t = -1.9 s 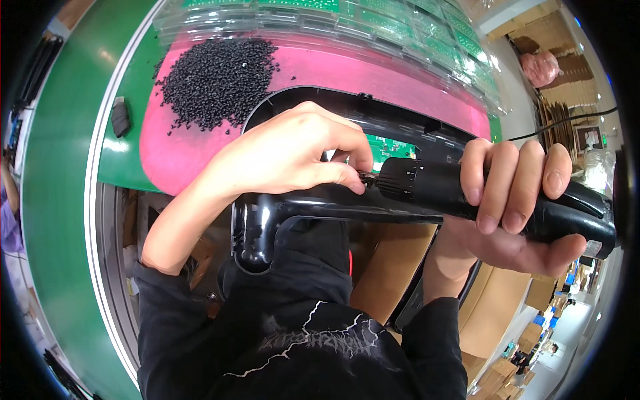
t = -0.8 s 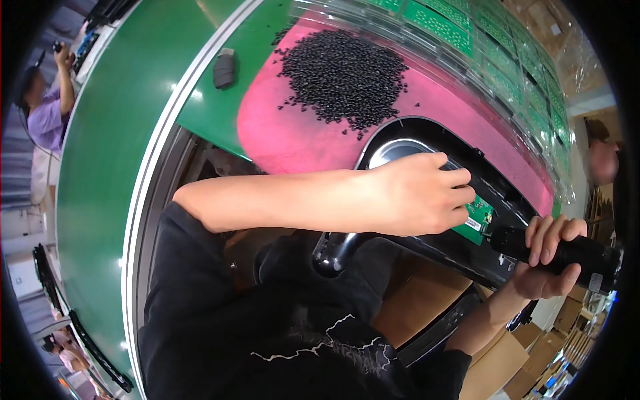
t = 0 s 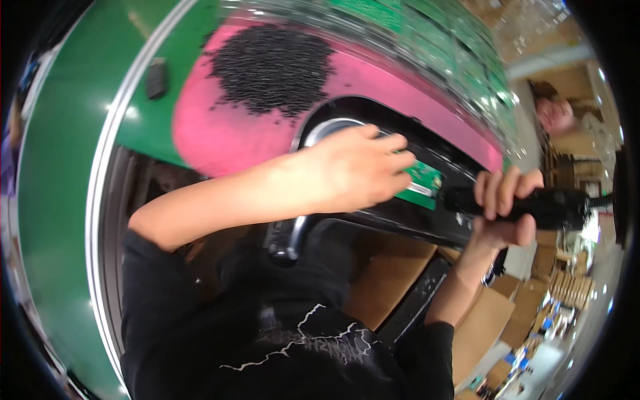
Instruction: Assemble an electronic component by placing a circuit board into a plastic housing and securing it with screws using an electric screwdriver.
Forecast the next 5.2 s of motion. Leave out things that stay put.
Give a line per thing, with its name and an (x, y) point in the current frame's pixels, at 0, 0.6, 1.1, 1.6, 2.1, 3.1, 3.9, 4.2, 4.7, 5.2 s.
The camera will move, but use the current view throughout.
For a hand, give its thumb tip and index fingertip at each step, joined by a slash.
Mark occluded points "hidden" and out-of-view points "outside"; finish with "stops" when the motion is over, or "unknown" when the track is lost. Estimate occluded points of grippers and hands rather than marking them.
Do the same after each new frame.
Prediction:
black electric screwdriver: (515, 205) (510, 152) (481, 129) stops
black plastic housing: hidden hidden hidden hidden hidden hidden (391, 273) (394, 275) (415, 287) (480, 322)
left hand: (374, 190)/(393, 178) (383, 193)/(401, 181) (361, 185)/(378, 171) (383, 183)/(394, 180) (401, 197)/(406, 180) (311, 128)/(290, 136) unknown
right hand: (536, 221)/(524, 187) (544, 159)/(530, 152) (348, 206)/(380, 101) (354, 197)/(393, 89) (290, 203)/(256, 144) (369, 312)/(364, 305) (373, 288)/(390, 297) (386, 293)/(389, 300) (409, 307)/(413, 317) (490, 344)/(496, 333)

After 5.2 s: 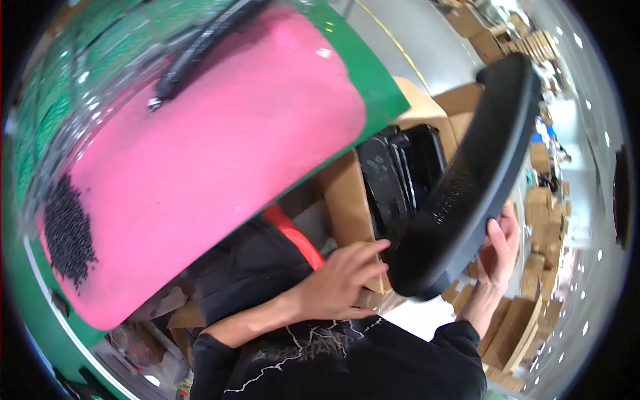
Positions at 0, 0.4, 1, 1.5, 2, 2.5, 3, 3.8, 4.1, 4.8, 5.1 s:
black electric screwdriver: (205, 42) (205, 42) (205, 42) (205, 42) (205, 42) (205, 42) (205, 42) (205, 42) (205, 42) (138, 36) (134, 132)
black plastic housing: (470, 180) (273, 181) (210, 195) (179, 184) stops
green circuit board: hidden hidden hidden (50, 227) (182, 280) (153, 204) (152, 202) (145, 204) (123, 207) stops
left hand: (371, 304)/(376, 266) (225, 327)/(248, 285) (139, 332)/(168, 297) (111, 291)/(39, 231) (174, 314)/(132, 260) (141, 252)/(113, 205) (140, 255)/(113, 205) (141, 246)/(110, 202) (75, 179)/(69, 174) (85, 182)/(83, 179) (97, 225)/(91, 219)
right hand: (494, 216)/(494, 190) (320, 199)/(281, 121) outside unknown

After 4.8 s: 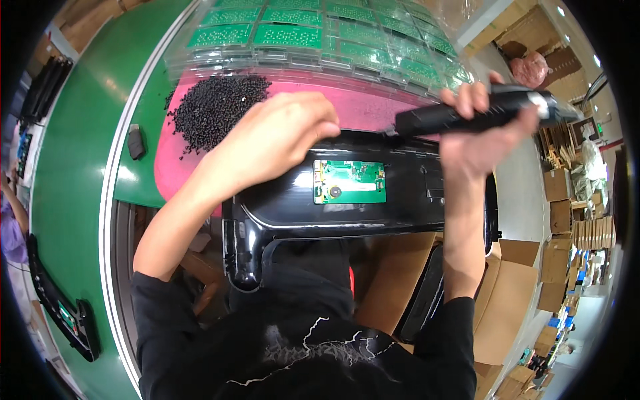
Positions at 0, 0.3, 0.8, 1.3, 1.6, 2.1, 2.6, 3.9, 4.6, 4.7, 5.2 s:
black electric screwdriver: (475, 110) (483, 183) (468, 216) (452, 159) (448, 132) (440, 118) (422, 156) (393, 120) (379, 136) (387, 140) (392, 154)
left hand: (327, 128)/(319, 121) (345, 179)/(347, 170) (343, 219)/(343, 213) (298, 150)/(297, 140) (306, 195)/(307, 182) (309, 190)/(310, 182) (308, 171)/(311, 165) (303, 141)/(285, 148) (303, 167)/(303, 157) (306, 168)/(307, 158) (306, 175)/(309, 162)
right hand: (533, 104)/(483, 69) (585, 234)/(558, 158) (563, 267)/(551, 208) (552, 213)/(476, 119) (516, 144)/(431, 105) (475, 102)/(409, 97) (527, 228)/(467, 125) (444, 95)/(366, 90) (523, 164)/(419, 87) (540, 184)/(441, 88) (539, 220)/(451, 109)

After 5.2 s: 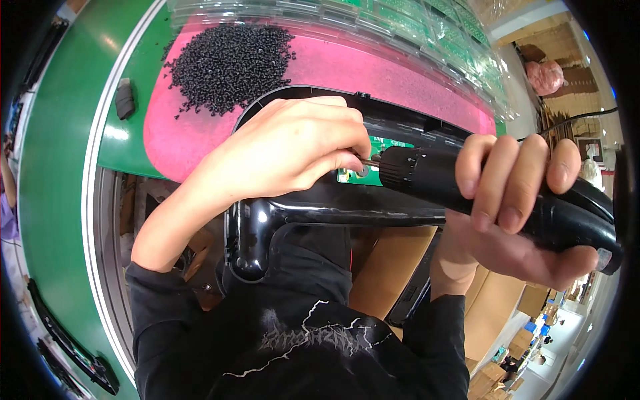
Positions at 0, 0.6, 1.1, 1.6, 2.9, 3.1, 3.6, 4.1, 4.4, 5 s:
black electric screwdriver: (495, 192) (486, 178) (485, 180) (472, 185) (520, 189) (516, 182) (524, 173) (493, 110) (502, 118) (502, 118)
black plastic housing: (372, 170) (372, 170) (372, 170) (372, 170) (372, 170) (372, 170) (372, 170) (372, 170) (326, 137) hidden
green circuit board: (372, 165) (372, 165) (372, 165) (372, 165) (372, 165) (372, 165) (372, 165) (370, 165) (272, 131) hidden
left hand: (352, 162)/(358, 148) (350, 150)/(354, 140) (355, 139)/(332, 136) (353, 144)/(355, 133) (333, 180)/(351, 154) unknown
right hand: (583, 295)/(567, 180) (559, 229)/(478, 138) (552, 252)/(482, 146) (527, 293)/(461, 160) (566, 212)/(518, 157) (562, 214)/(513, 154) (550, 206)/(495, 143) (528, 109)/(514, 102) (569, 236)/(575, 221) (382, 266)/(397, 273)

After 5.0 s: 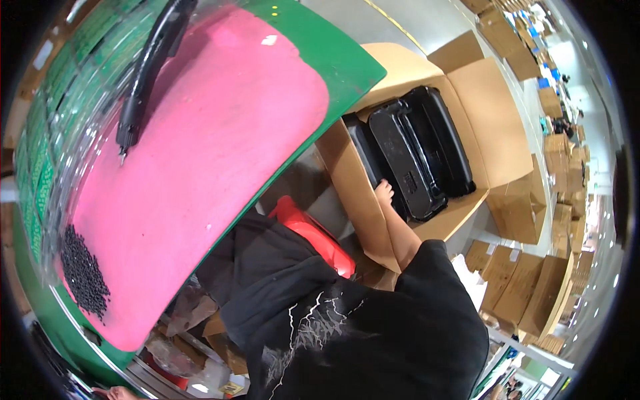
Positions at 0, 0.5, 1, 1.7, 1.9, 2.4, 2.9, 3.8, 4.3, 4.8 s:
black plastic housing: (366, 160) (362, 158) (434, 128) (159, 211) stops
green circuit board: hidden hidden hidden hidden hidden hidden (111, 344) (153, 304) (164, 314) (129, 237)
left hand: outside (80, 386)/(69, 366) (94, 372)/(84, 362) (124, 321)/(124, 317) (133, 328)/(113, 314) (123, 314)/(112, 313) (142, 333)/(82, 298) (157, 326)/(109, 296) (174, 340)/(127, 305) (140, 280)/(105, 241)
right hand: (366, 189)/(386, 178) (379, 184)/(383, 178) (471, 151)/(475, 136) (222, 227)/(217, 236) (56, 189)/(45, 184) (34, 171)/(33, 168) (88, 326)/(73, 332) (167, 330)/(130, 325) (190, 280)/(177, 270) (165, 224)/(128, 184)

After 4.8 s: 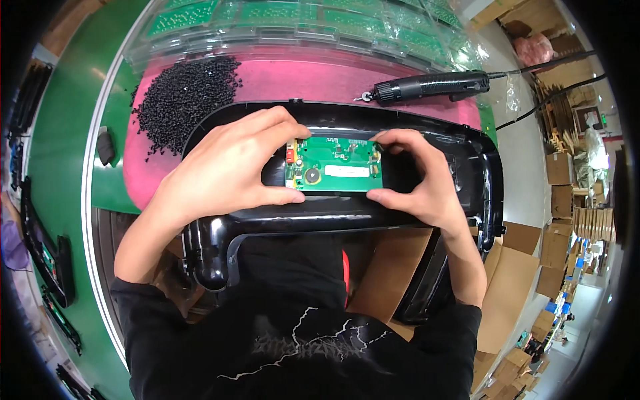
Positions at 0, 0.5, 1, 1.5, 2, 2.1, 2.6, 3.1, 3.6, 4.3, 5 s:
black electric screwdriver: (430, 86) (430, 86) (430, 86) (430, 86) (430, 86) (430, 86) (442, 50) (512, 164) (481, 202) (474, 143) (450, 121)
green circuit board: (334, 165) (332, 163) (331, 163) (325, 163) stops
left hand: (291, 197)/(301, 134) (282, 200)/(302, 139) (283, 200)/(301, 138) (288, 195)/(300, 131) (300, 148)/(297, 111) (241, 87)/(236, 70) (190, 97)/(189, 86) (288, 147)/(281, 133) (311, 170)/(307, 158) (284, 170)/(269, 152) (283, 173)/(277, 159)
right hand: (373, 193)/(384, 140) (372, 193)/(379, 143) (372, 191)/(378, 142) (373, 190)/(378, 140) (502, 88)/(513, 82) (485, 78)/(482, 74) (463, 13)/(438, 6) unknown

